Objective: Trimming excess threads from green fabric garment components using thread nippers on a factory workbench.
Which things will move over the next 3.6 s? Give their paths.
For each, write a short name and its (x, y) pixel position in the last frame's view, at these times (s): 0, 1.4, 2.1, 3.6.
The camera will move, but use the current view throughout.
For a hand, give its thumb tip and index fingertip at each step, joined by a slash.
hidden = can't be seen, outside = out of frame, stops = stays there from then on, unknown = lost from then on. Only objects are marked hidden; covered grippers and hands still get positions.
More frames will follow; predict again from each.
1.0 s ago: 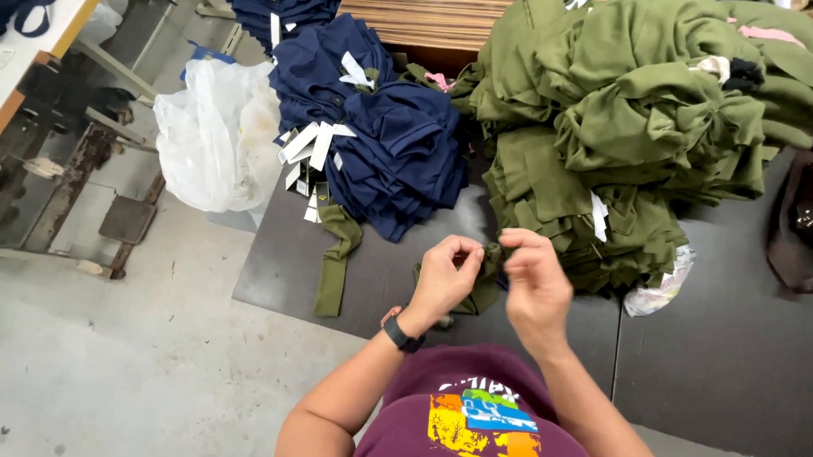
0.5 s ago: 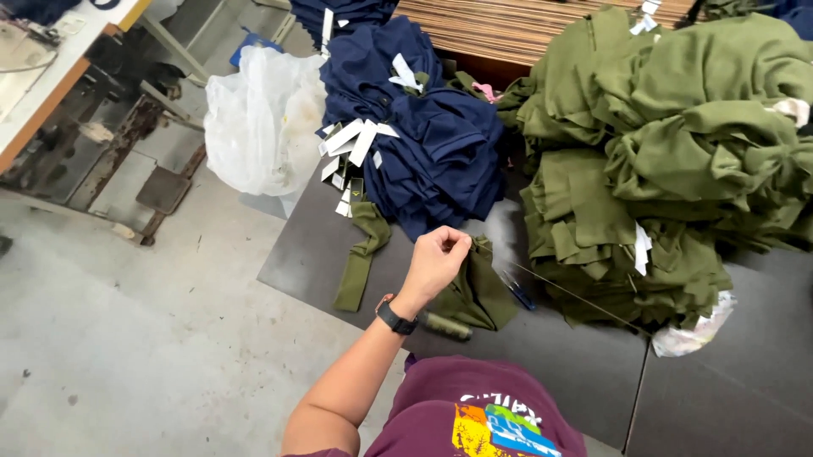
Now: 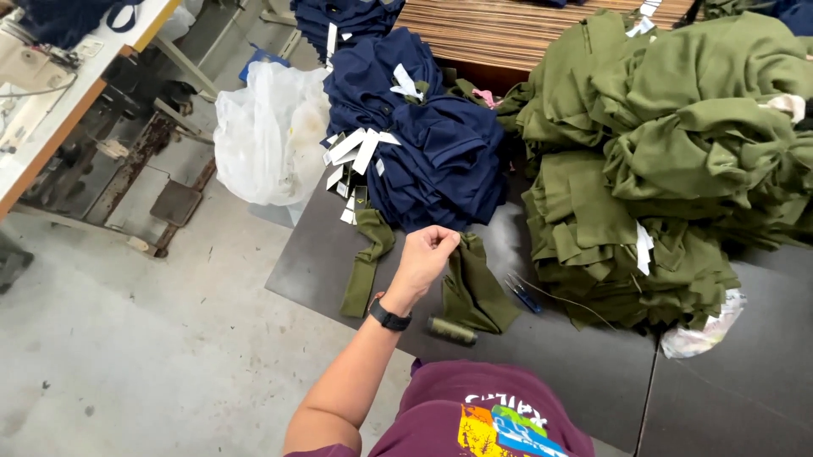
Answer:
small olive green fabric piece: (474, 289) (496, 296) stops
needle with green thread: (569, 302) (511, 269) stops
left hand: (457, 235)/(460, 237) (499, 264)/(505, 265) (496, 257)/(502, 262) (502, 267)/(503, 272)
right hand: (763, 369)/(767, 376) (519, 281)/(511, 272) (516, 275)/(511, 270) (516, 265)/(513, 272)

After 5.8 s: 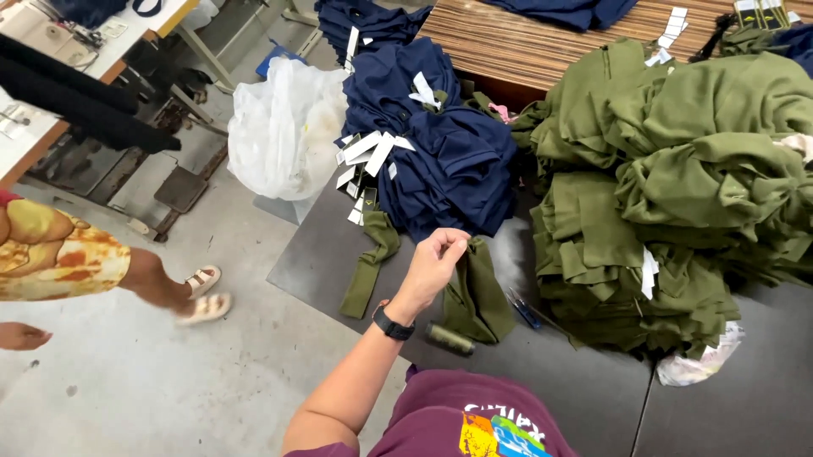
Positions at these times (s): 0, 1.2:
small olive green fabric piece: (475, 294) (511, 299)
left hand: (462, 242)/(466, 244) (499, 279)/(503, 286)

